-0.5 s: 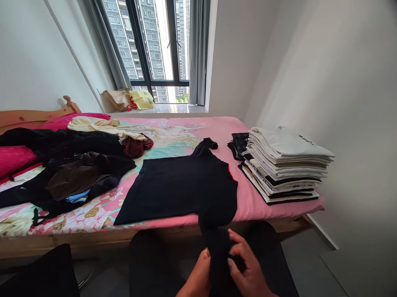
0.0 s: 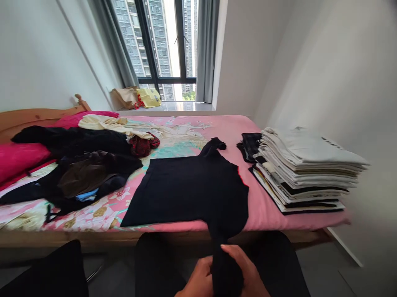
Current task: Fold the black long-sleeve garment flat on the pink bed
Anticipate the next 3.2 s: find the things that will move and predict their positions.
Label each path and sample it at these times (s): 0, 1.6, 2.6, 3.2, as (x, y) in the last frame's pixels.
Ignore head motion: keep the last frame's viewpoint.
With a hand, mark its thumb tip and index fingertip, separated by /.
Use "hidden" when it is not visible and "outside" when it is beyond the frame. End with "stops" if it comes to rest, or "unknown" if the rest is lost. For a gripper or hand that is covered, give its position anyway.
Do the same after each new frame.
black long-sleeve top with red collar trim: (192, 186) (199, 180) (193, 177) (196, 179)
left hand: (221, 261)/(222, 267) (145, 188)/(144, 189) (144, 187)/(140, 188) (148, 186)/(147, 181)

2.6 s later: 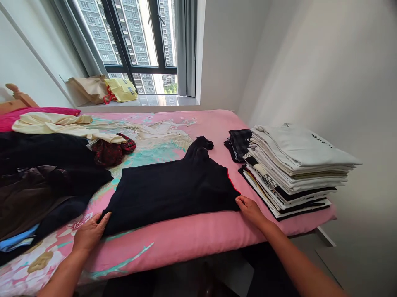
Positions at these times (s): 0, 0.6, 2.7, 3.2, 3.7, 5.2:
black long-sleeve top with red collar trim: (177, 190) (180, 193) (176, 186) (176, 187) hidden (187, 186)
left hand: (110, 214)/(106, 215) (114, 214)/(114, 207) (198, 170)/(194, 169) (196, 169)/(194, 169) unknown
right hand: (237, 200)/(236, 205) (235, 211)/(236, 209) (237, 210)/(235, 202) (229, 214)/(221, 209) (197, 214)/(190, 197) (196, 217)/(189, 201)

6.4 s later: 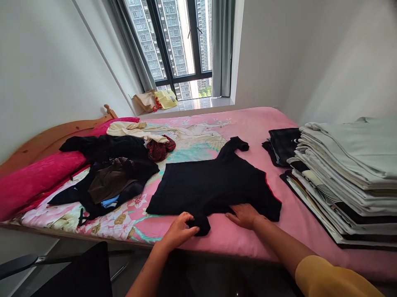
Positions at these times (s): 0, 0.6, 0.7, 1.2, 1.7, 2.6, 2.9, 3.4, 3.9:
left hand: (196, 227)/(194, 225) (180, 220)/(183, 220) (177, 224)/(179, 229) (178, 267)/(178, 269) (180, 256)/(179, 259) (159, 209)/(157, 208) (158, 191)/(159, 188) (171, 201)/(171, 192) (190, 196)/(198, 194)

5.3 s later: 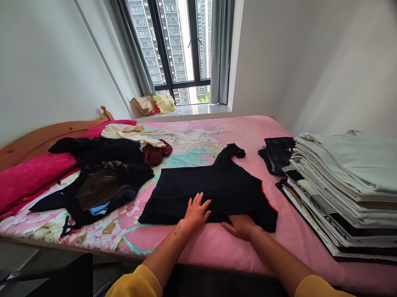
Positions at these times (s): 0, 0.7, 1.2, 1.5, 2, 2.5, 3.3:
left hand: (209, 211)/(212, 200) (199, 201)/(197, 204) (217, 214)/(213, 196) (217, 214)/(215, 196) (220, 202)/(224, 197) (201, 214)/(196, 198) (170, 207)/(166, 198)
right hand: (223, 224)/(223, 213) (223, 223)/(225, 214) (224, 223)/(222, 209) (231, 222)/(232, 209) (254, 213)/(247, 202) (237, 225)/(240, 207) (237, 226)/(241, 208)

